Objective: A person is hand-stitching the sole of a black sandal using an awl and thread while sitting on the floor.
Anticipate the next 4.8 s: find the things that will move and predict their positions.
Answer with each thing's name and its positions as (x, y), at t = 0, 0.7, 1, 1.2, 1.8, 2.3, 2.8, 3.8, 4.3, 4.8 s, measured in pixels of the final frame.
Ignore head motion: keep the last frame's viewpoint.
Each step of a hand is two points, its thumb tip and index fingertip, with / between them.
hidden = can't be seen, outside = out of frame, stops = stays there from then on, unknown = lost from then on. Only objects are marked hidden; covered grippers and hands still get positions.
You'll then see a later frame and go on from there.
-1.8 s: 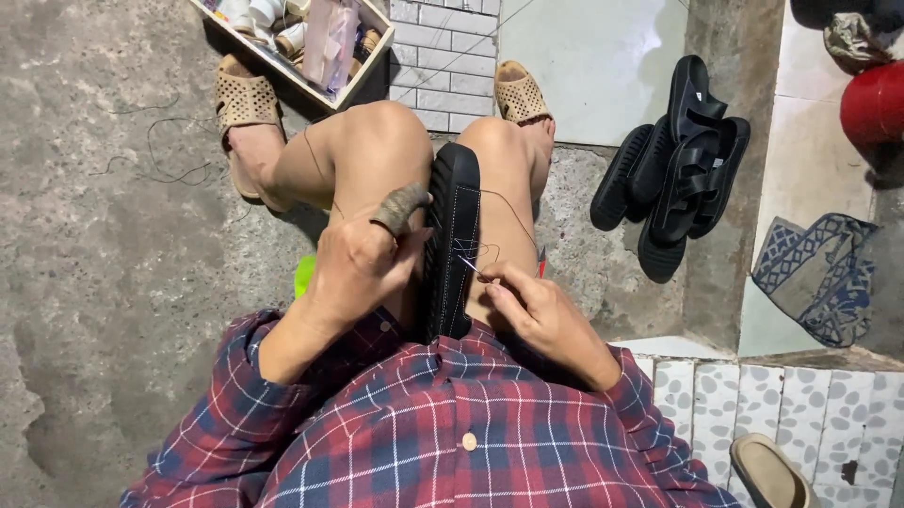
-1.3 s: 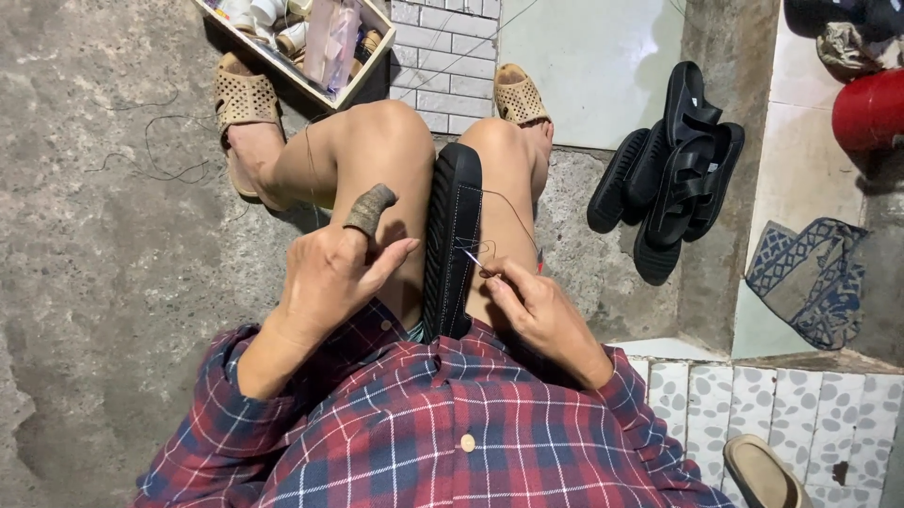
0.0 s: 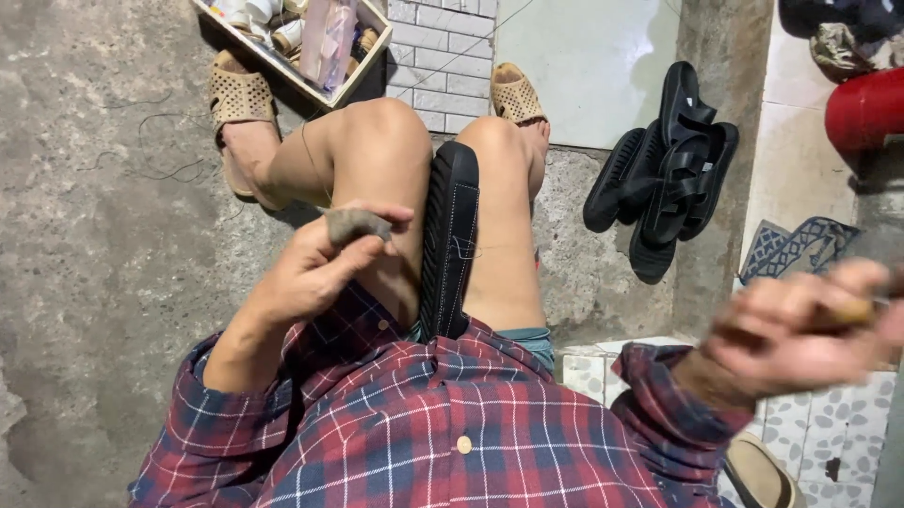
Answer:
wooden-handled stitching awl: (847, 310) (501, 243) (499, 226) (513, 237) (502, 254) (502, 246) (493, 242) (502, 241) (516, 281) (510, 262)
long dark sewing thread: (473, 250) (459, 223) (459, 212) (450, 224) (454, 226) (454, 226) (454, 226) (441, 231) (475, 240) (483, 239)
left hand: (380, 240)/(397, 247) outside/(479, 57) outside/(466, 26) (386, 12)/(359, 40) (440, 260)/(411, 198) (454, 252)/(457, 142) (450, 247)/(441, 166) (445, 241)/(425, 232) (382, 191)/(365, 211) (461, 246)/(435, 267)
right hand: (872, 315)/(838, 305) (465, 263)/(467, 262) (462, 244)/(466, 246) (494, 242)/(491, 223) (498, 264)/(469, 232) (489, 263)/(466, 228) (478, 254)/(462, 227) (490, 255)/(467, 232) (523, 292)/(494, 265) (512, 273)/(498, 255)

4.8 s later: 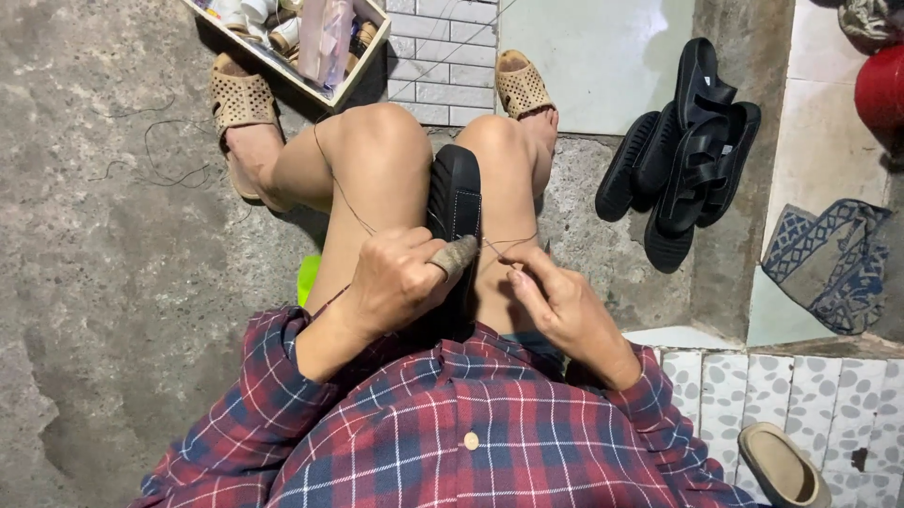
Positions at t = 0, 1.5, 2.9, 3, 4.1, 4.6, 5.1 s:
wooden-handled stitching awl: (511, 267) (784, 293) (500, 250) (498, 249) (500, 240) (493, 237) (500, 240)
long dark sewing thread: (483, 244) (462, 250) (398, 216) (406, 207) (406, 207) (406, 207) (422, 231)
left hand: (458, 254)/(433, 275) (384, 276)/(355, 281) (369, 157)/(341, 110) (409, 202)/(384, 102) (461, 255)/(404, 214) (457, 256)/(440, 152) (428, 243)/(429, 244)
right hand: (513, 278)/(498, 259) (828, 301)/(790, 241) (497, 267)/(468, 229) (501, 266)/(468, 229) (490, 257)/(464, 221) (479, 251)/(462, 222) (484, 253)/(468, 233)

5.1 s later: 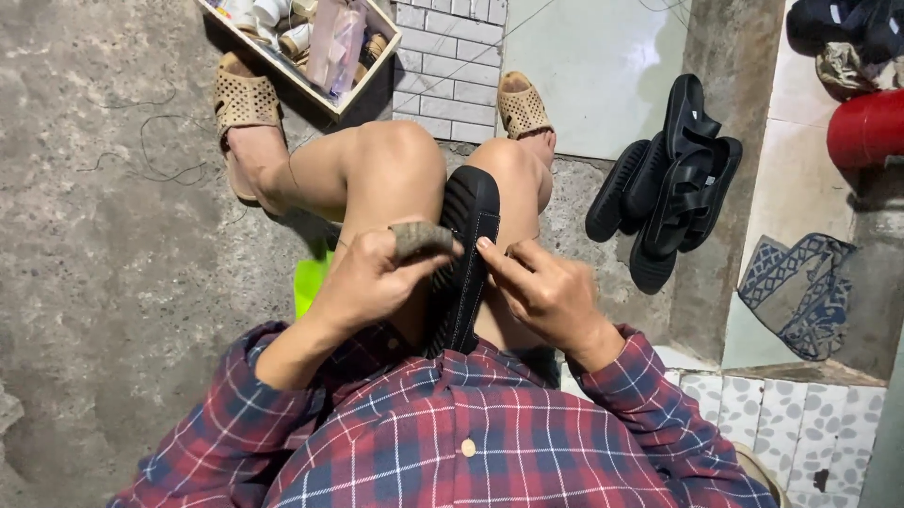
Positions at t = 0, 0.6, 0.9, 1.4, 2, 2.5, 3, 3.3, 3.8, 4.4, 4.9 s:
wooden-handled stitching awl: (511, 258) (535, 267) (536, 298) (521, 283) (527, 308) (525, 279) (517, 266) (508, 260) (520, 265) (510, 256) (527, 259)
long dark sewing thread: (453, 248) (485, 245) (490, 253) (493, 253) (483, 264) (481, 261) (473, 249) (471, 241) (427, 222) (471, 236) (471, 236)
left hand: (447, 258)/(447, 259) (457, 243)/(422, 246) (415, 231)/(395, 228) (468, 279)/(448, 286) (444, 269)/(421, 281) (434, 269)/(434, 277) (485, 55)/(482, 118) outside/(498, 45) (334, 71)/(292, 87) (458, 271)/(475, 156) (471, 269)/(441, 199)
right hand: (495, 269)/(480, 249) (548, 285)/(510, 249) (543, 312)/(516, 286) (521, 297)/(505, 277) (540, 310)/(520, 298) (501, 277)/(511, 253) (491, 270)/(485, 274) (487, 253)/(483, 252) (520, 275)/(499, 239) (516, 271)/(483, 237) (511, 274)/(483, 231)

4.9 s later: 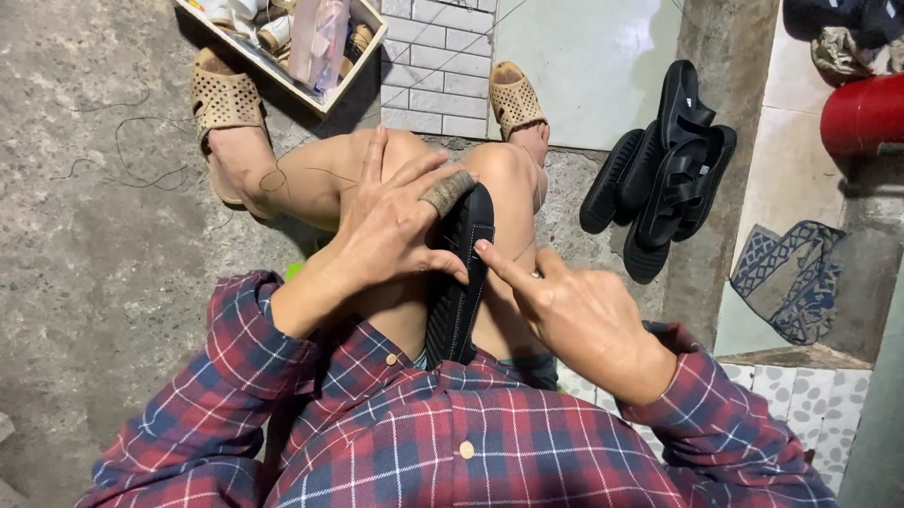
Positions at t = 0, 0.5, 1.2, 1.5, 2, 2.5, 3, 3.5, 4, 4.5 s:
wooden-handled stitching awl: (525, 274) (508, 259) (512, 271) (512, 269) (562, 287) (535, 298) (513, 287) (495, 289) (807, 364) (512, 292)
long dark sewing thread: (470, 247) (470, 247) (458, 272) (446, 247) (482, 258) (488, 267) (482, 266) (474, 269) stops
left hand: (469, 284)/(436, 211) (476, 275)/(422, 224) (449, 295)/(456, 293) (447, 255)/(436, 249) (446, 252)/(404, 260) (465, 257)/(462, 251) (467, 281)/(438, 299) (446, 298)/(424, 302) (405, 279)/(341, 293) (420, 176)/(436, 212)
right hand: (510, 288)/(480, 246) (492, 272)/(473, 244) (494, 285)/(477, 263) (494, 282)/(476, 258) (563, 308)/(526, 274) (536, 313)/(515, 290) (512, 299)/(502, 289) (495, 299)/(486, 293) (832, 363)/(827, 338) (488, 294)/(485, 289)

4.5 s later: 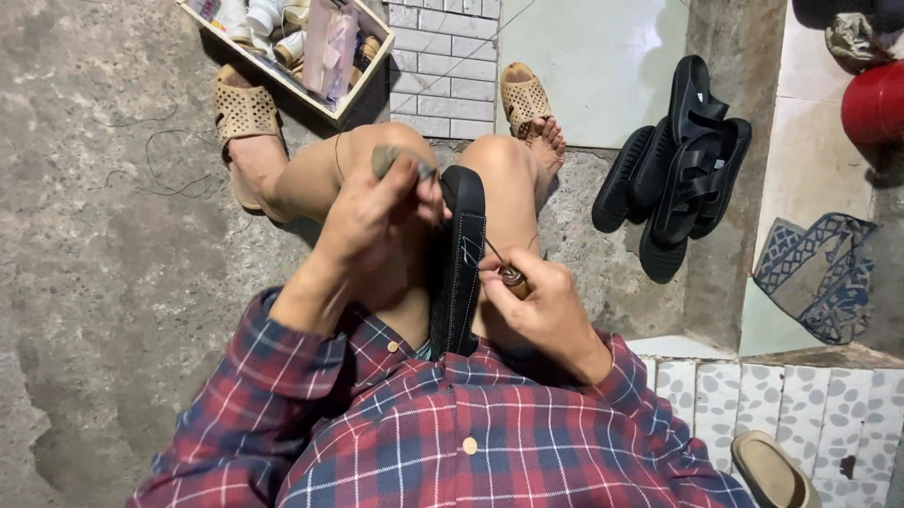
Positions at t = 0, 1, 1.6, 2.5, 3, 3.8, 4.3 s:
wooden-handled stitching awl: (510, 274) (518, 247) (506, 248) (509, 251) (502, 247) (504, 251) (513, 248)
long dark sewing thread: (469, 250) (425, 214) (466, 226) stops
left hand: (411, 156)/(429, 193) (341, 54)/(331, 85) (443, 262)/(447, 155) (454, 264)/(446, 178) (459, 262)/(424, 204) (460, 263)/(428, 205) (464, 261)/(425, 213)
right hand: (486, 276)/(483, 272) (511, 255)/(493, 216) (510, 261)/(476, 225) (503, 265)/(469, 229) (498, 268)/(471, 226) (503, 270)/(475, 230) (510, 263)/(470, 228)

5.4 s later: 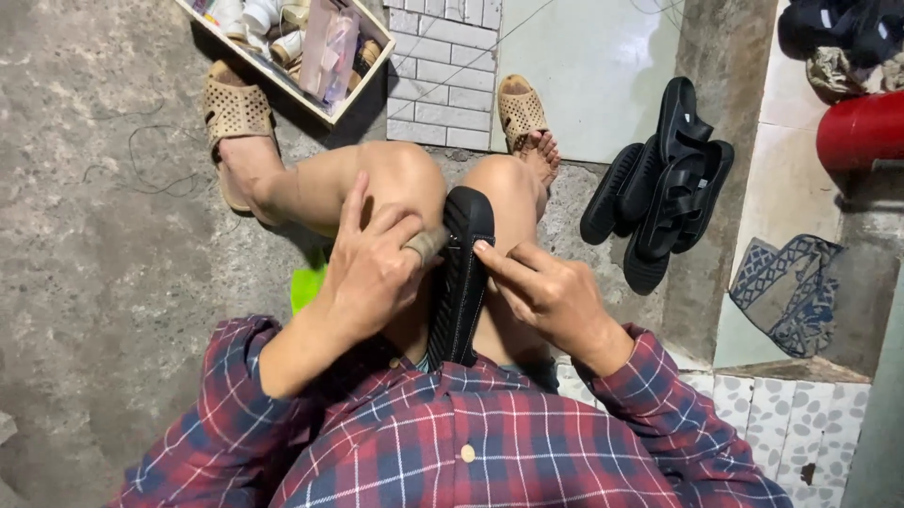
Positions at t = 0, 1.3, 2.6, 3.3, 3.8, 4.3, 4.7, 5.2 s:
wooden-handled stitching awl: (510, 262) (547, 305) (558, 320) (496, 283) (512, 297) (497, 292) (690, 344) (507, 295)
long dark sewing thread: (451, 244) (493, 260) (489, 274) (474, 260) (478, 261) (478, 265) stops
left hand: (438, 263)/(435, 239) (423, 246)/(396, 245) (437, 268)/(425, 241) (449, 276)/(434, 227) (452, 276)/(433, 225) (460, 280)/(439, 223) (415, 294)/(371, 302) (447, 165)/(469, 199)
right hand: (494, 273)/(475, 252) (556, 322)/(522, 290) (555, 323)/(538, 331) (497, 293)/(489, 293) (510, 307)/(502, 307) (501, 303)/(490, 307) (716, 343)/(729, 313) (488, 288)/(488, 287)

